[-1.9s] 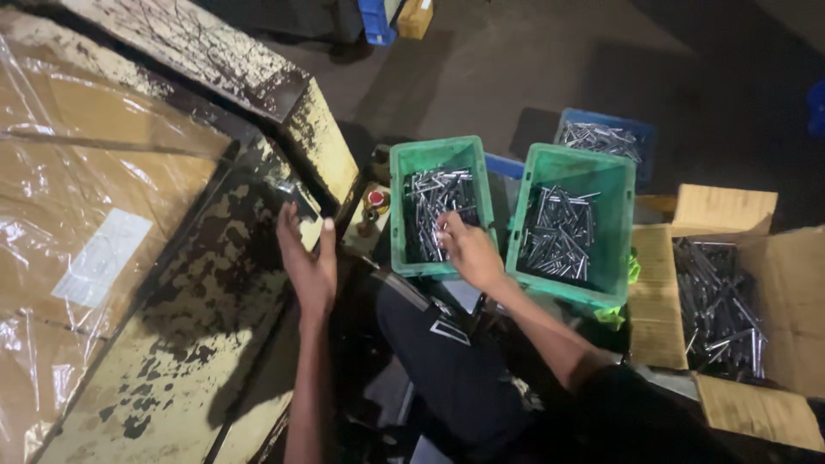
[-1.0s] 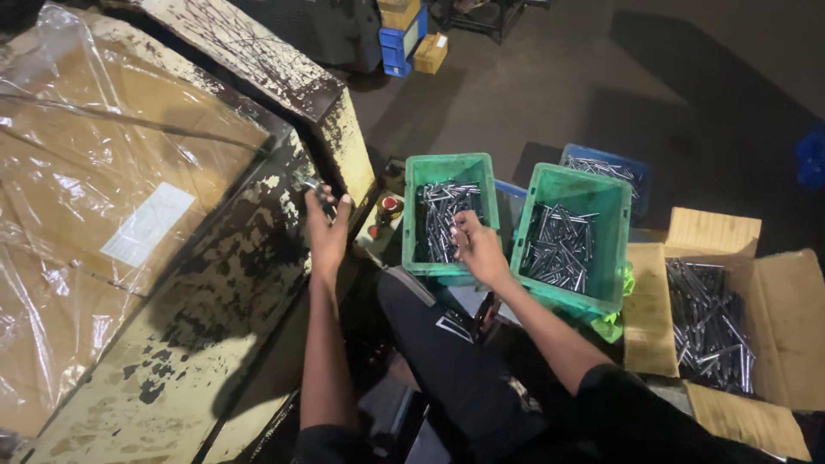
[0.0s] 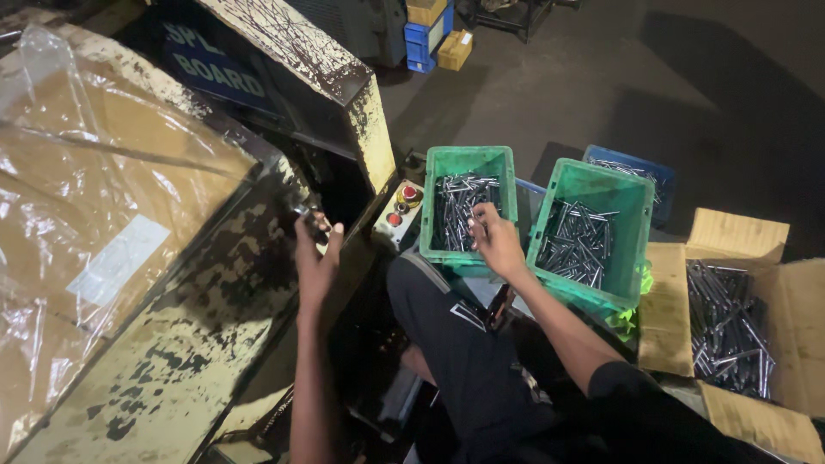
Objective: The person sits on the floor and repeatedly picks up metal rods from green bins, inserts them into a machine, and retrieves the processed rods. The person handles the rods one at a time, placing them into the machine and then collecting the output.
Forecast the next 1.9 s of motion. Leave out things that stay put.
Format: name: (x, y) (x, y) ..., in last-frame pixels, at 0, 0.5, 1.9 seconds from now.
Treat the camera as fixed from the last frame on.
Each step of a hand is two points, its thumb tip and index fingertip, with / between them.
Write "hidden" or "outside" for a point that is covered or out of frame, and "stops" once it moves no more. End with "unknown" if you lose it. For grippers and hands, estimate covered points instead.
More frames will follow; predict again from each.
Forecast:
worn sliding machine door with plastic-covered panel: (119, 263) (77, 307) outside
left hand: (338, 226)/(320, 215) (315, 256)/(299, 248) (255, 323)/(221, 301)

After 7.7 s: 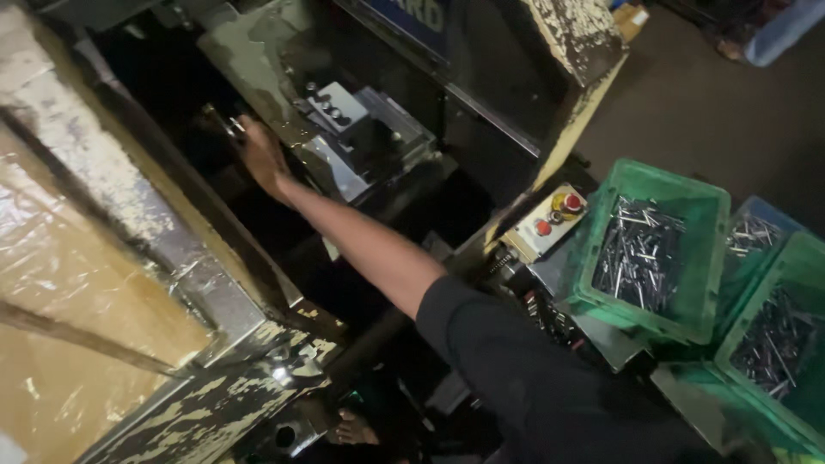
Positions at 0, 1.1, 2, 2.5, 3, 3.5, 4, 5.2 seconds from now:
worn sliding machine door with plastic-covered panel: (103, 296) (143, 407) (164, 301) (254, 208) (272, 218) stops
metal rod: hidden (530, 226) (592, 260) (626, 278) (791, 343) outside (781, 324) (515, 303)
left hand: (258, 422)/(214, 438) (294, 368)/(207, 422) (472, 290)/(379, 257) (532, 236)/(455, 189) (500, 288)/(483, 237) (423, 378)/(420, 355) (414, 405)/(408, 385) outside
right hand: (244, 121)/(235, 108) (519, 239)/(510, 226) (513, 235)/(501, 234) (634, 288)/(614, 278) (811, 362)/(787, 342) outside (783, 339)/(774, 324) (524, 320)/(523, 291)

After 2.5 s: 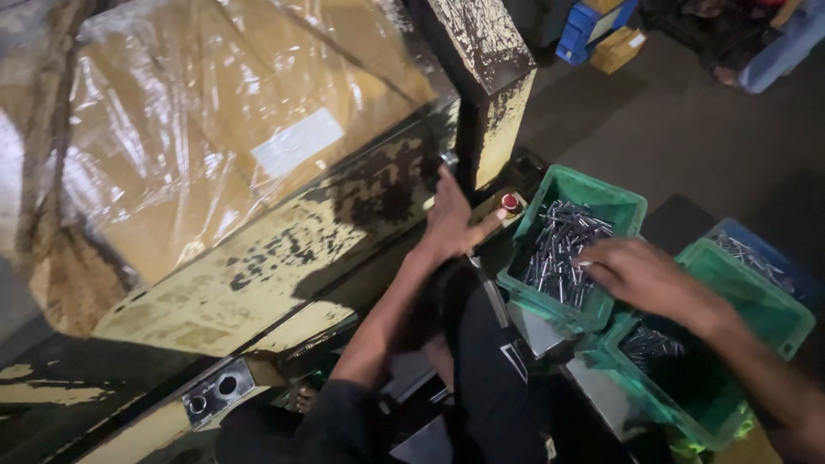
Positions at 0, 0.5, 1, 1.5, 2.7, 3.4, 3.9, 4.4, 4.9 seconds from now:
metal rod: (583, 263) (724, 331) outside (734, 327) (472, 270) (365, 298) (366, 301) (378, 308) (373, 312)
left hand: (502, 218)/(439, 171) (465, 259)/(456, 214) (394, 345)/(395, 325) (384, 371)/(382, 355) outside unknown
right hand: (588, 272)/(573, 263) (738, 348)/(723, 332) outside (735, 340)/(729, 326) (479, 285)/(480, 259) (363, 309)/(357, 291) (365, 311)/(359, 294) (375, 317)/(376, 300) (373, 327)/(376, 315)

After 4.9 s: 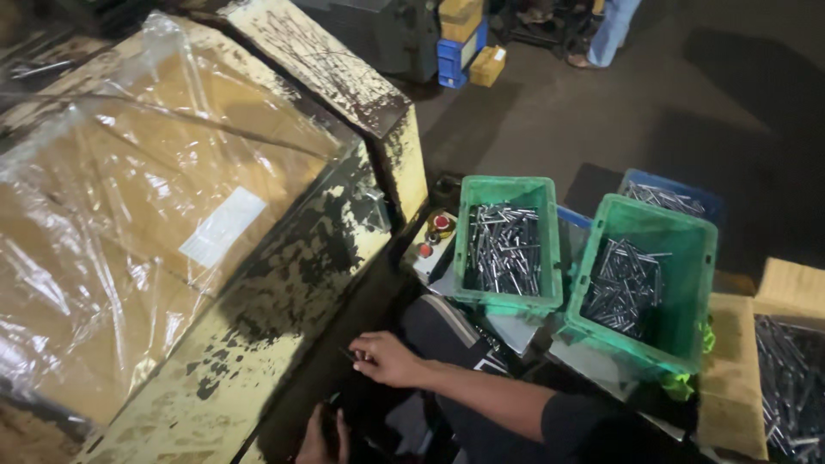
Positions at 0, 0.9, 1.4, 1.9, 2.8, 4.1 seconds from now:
metal rod: (351, 354) (355, 389) (358, 401) (360, 405) (370, 404) (370, 407)
left hand: (345, 416)/(331, 401) (354, 412)/(347, 389) (356, 419)/(350, 399) (360, 420)/(351, 405) (371, 415)/(357, 398) (367, 417)/(364, 412)
right hand: (356, 369)/(354, 356) (371, 396)/(356, 389) (372, 399)/(360, 397) (374, 403)/(363, 400) (377, 405)/(370, 403) (375, 408)/(369, 407)

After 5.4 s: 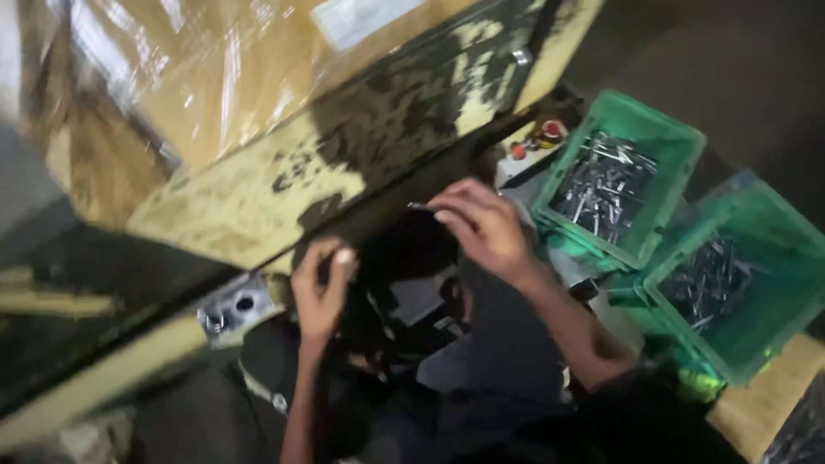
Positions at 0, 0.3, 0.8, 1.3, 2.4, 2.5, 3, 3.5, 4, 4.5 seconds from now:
worn sliding machine door with plastic-covered panel: (303, 90) (303, 90) (303, 90) (303, 90) (303, 90) (303, 90) (303, 90) (303, 90) (284, 58) (192, 119)
metal rod: (425, 208) (404, 243) (404, 261) (409, 264) (643, 217) (658, 214) (662, 254) hidden hidden hidden
metal rod: hidden hidden hidden hidden hidden hidden hidden hidden (724, 221) (595, 173)
left hand: (347, 256)/(338, 254) (404, 264)/(383, 219) (392, 281)/(379, 258) (392, 286)/(388, 268) (398, 263)/(396, 231) (395, 253)/(397, 237) (434, 204)/(433, 200) (509, 110)/(481, 81) (523, 95)/(503, 87) (418, 149)/(404, 131)
right hand: (445, 222)/(441, 211) (426, 240)/(413, 221) (425, 262)/(409, 242) (419, 259)/(407, 245) (585, 226)/(589, 213) (658, 230)/(663, 220) (665, 258)/(660, 249) (643, 262)/(646, 258) (746, 224)/(759, 215) (633, 162)/(637, 143)

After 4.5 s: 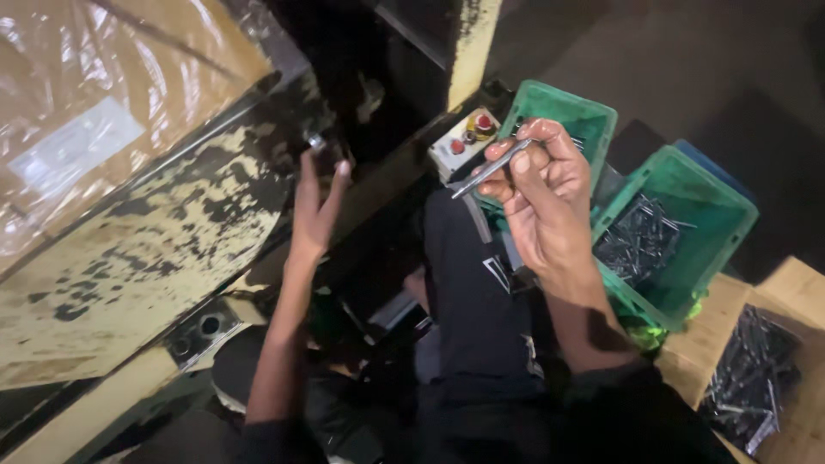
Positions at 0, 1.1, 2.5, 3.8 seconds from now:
worn sliding machine door with plastic-covered panel: (116, 168) outside stops
metal rod: (491, 169) (361, 252) hidden hidden
left hand: (343, 165)/(330, 149) (258, 338)/(229, 328) (200, 353)/(167, 354) (170, 373)/(151, 354)
right hand: (523, 153)/(524, 135) (376, 263)/(357, 261) (175, 41)/(174, 36) (160, 66)/(157, 79)

